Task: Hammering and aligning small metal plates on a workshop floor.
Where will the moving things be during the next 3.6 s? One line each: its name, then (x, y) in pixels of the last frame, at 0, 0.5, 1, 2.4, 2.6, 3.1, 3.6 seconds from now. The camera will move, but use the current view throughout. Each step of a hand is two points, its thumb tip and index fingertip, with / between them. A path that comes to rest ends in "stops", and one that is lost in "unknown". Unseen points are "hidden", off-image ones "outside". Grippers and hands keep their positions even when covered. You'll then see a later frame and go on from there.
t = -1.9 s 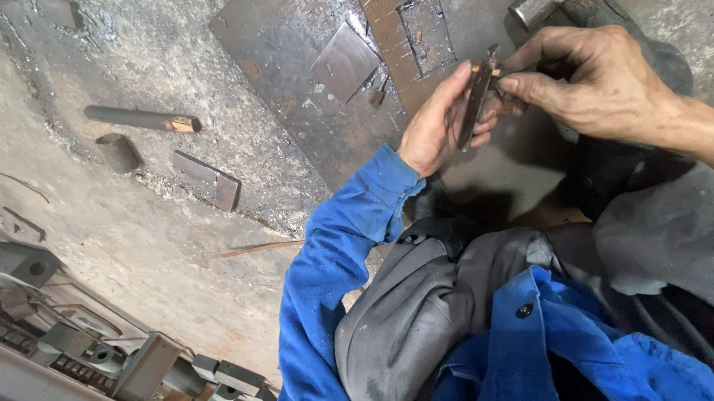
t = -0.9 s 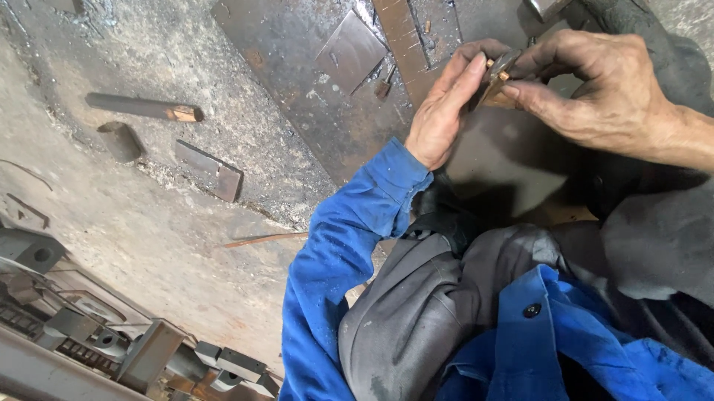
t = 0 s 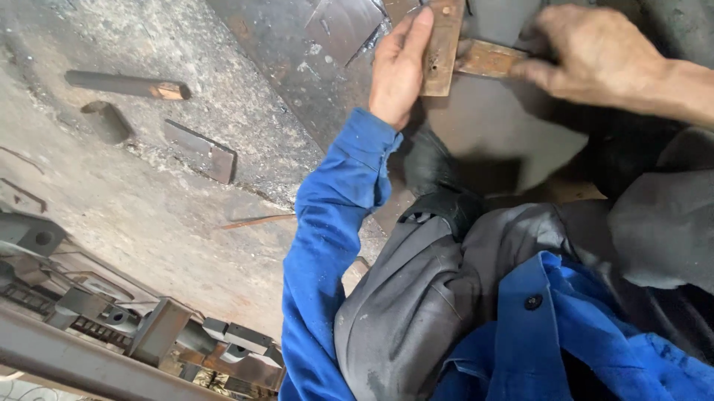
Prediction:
shorter rusty metal plate: (442, 47) (430, 42) (371, 43) (365, 64) stops
longer rusty metal plate with two holes: (493, 60) (518, 53) (516, 28) (482, 27) (483, 19) (480, 24) (469, 31)
left hand: (426, 18)/(450, 12) (409, 19)/(421, 13) (356, 33)/(350, 22) (473, 47)/(478, 44) (473, 52)/(478, 44) (449, 47)/(458, 54) (408, 68)/(390, 57)
right hand: (525, 74)/(546, 41) (547, 75)/(578, 27) (538, 51)/(546, 4) (544, 43)/(510, 18) (549, 37)/(506, 11) (541, 35)/(505, 13) (534, 35)/(499, 11)

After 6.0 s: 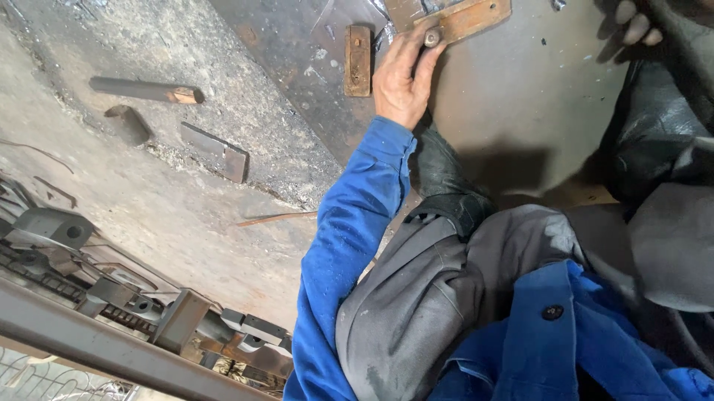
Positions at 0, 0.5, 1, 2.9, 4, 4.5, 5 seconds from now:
longer rusty metal plate with two holes: (465, 19) (465, 19) (465, 19) (486, 48) (443, 54) (438, 122) (475, 130)
small steel punch: (432, 39) (447, 50) (448, 48) (451, 61) hidden hidden hidden
sledgehammer with dark handle: hidden hidden (580, 120) outside stops
left hand: (437, 48)/(430, 20) (446, 59)/(441, 26) (445, 63)/(441, 27) (450, 67)/(460, 33) (475, 85)/(463, 86) (478, 85)/(470, 88) (512, 156)/(524, 144)

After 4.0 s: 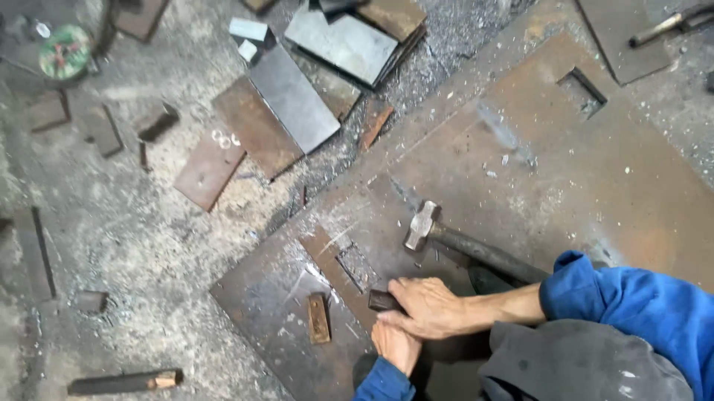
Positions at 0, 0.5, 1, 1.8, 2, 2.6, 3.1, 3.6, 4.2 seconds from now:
longer rusty metal plate with two holes: (388, 301) (395, 346) (417, 344) (445, 292) (440, 307) (424, 297) (425, 294) (426, 291) (429, 288)
left hand: (414, 319)/(406, 320) (417, 320)/(413, 323) (446, 362)/(452, 353) (417, 312)/(413, 301) (416, 306)/(416, 289) (400, 300)/(399, 290) (401, 304)/(399, 293) (406, 307)/(412, 300) (406, 310)/(409, 296)
right hand: (385, 316)/(399, 294) (414, 364)/(407, 336) (419, 365)/(410, 334) (447, 299)/(428, 281) (443, 314)/(430, 304) (440, 301)/(435, 294) (441, 292)/(439, 281) (441, 284)/(436, 265) (445, 283)/(437, 265)

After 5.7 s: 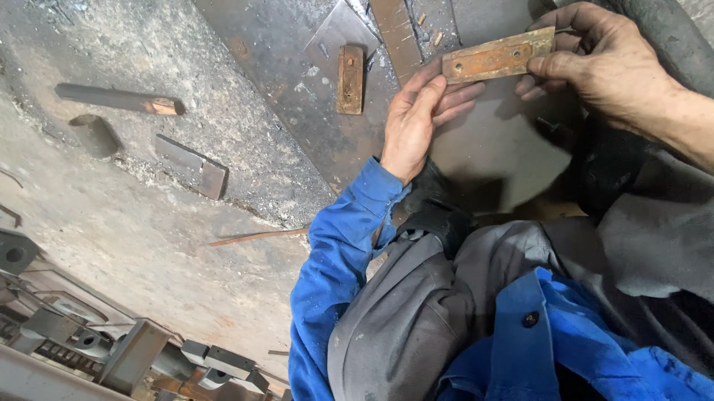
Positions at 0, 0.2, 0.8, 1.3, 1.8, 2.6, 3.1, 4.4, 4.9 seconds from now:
longer rusty metal plate with two holes: (498, 57) (497, 57) (495, 65) (494, 65) (471, 87) (502, 66) (490, 59) (444, 73) (450, 53)
left hand: (435, 80)/(447, 56) (435, 81)/(447, 57) (440, 89)/(446, 63) (458, 105)/(472, 99) (467, 101)/(475, 105) (476, 73)/(485, 66) (451, 64)/(450, 52) (442, 71)/(455, 58) (446, 62)/(460, 46)
right hand: (537, 60)/(535, 27) (538, 60)/(536, 27) (532, 64)/(528, 42) (519, 53)/(533, 9) (484, 63)/(467, 29) (522, 54)/(506, 16) (523, 58)/(525, 41) (488, 96)/(481, 94) (501, 88)/(488, 81)

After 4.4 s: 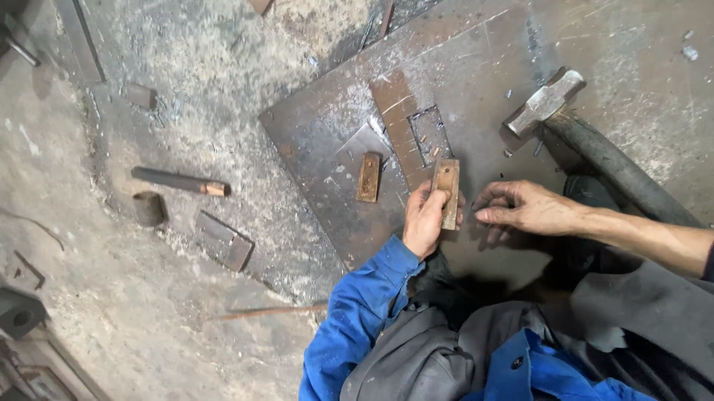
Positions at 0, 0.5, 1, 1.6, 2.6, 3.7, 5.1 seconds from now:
shorter rusty metal plate: (369, 177) (369, 177) (369, 177) (369, 177) (394, 177) (422, 182) (420, 193)
longer rusty metal plate with two holes: (446, 194) (446, 182) (444, 184) (485, 209) (490, 195) stops
left hand: (445, 193)/(454, 185) (447, 187)/(458, 178) (436, 177)/(456, 178) (475, 204)/(469, 192) (406, 176)/(410, 167) (418, 189)/(410, 169) (409, 176)/(417, 163)
right hand: (479, 215)/(475, 213) (490, 210)/(480, 204) (493, 210)/(484, 203) (510, 199)/(515, 185) (530, 228)/(541, 206) (518, 216)/(527, 194) (518, 221)/(526, 199)

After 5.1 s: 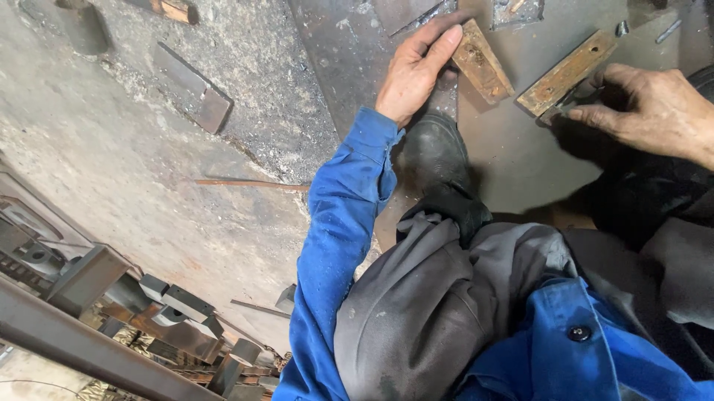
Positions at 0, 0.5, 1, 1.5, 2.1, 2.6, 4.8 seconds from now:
shorter rusty metal plate: (482, 62) (482, 62) (484, 53) (487, 51) (498, 50) (565, 45) (514, 50)
left hand: (455, 35)/(468, 15) (452, 32)/(462, 14) (453, 30)/(461, 13) (453, 32)/(458, 13) (460, 40)/(462, 19) (543, 70)/(536, 32) (531, 70)/(530, 14)
right hand: (578, 118)/(597, 89) (575, 120)/(595, 91) (575, 123)/(591, 91) (572, 124)/(587, 93) (575, 122)/(597, 104) (593, 76)/(617, 46) outside

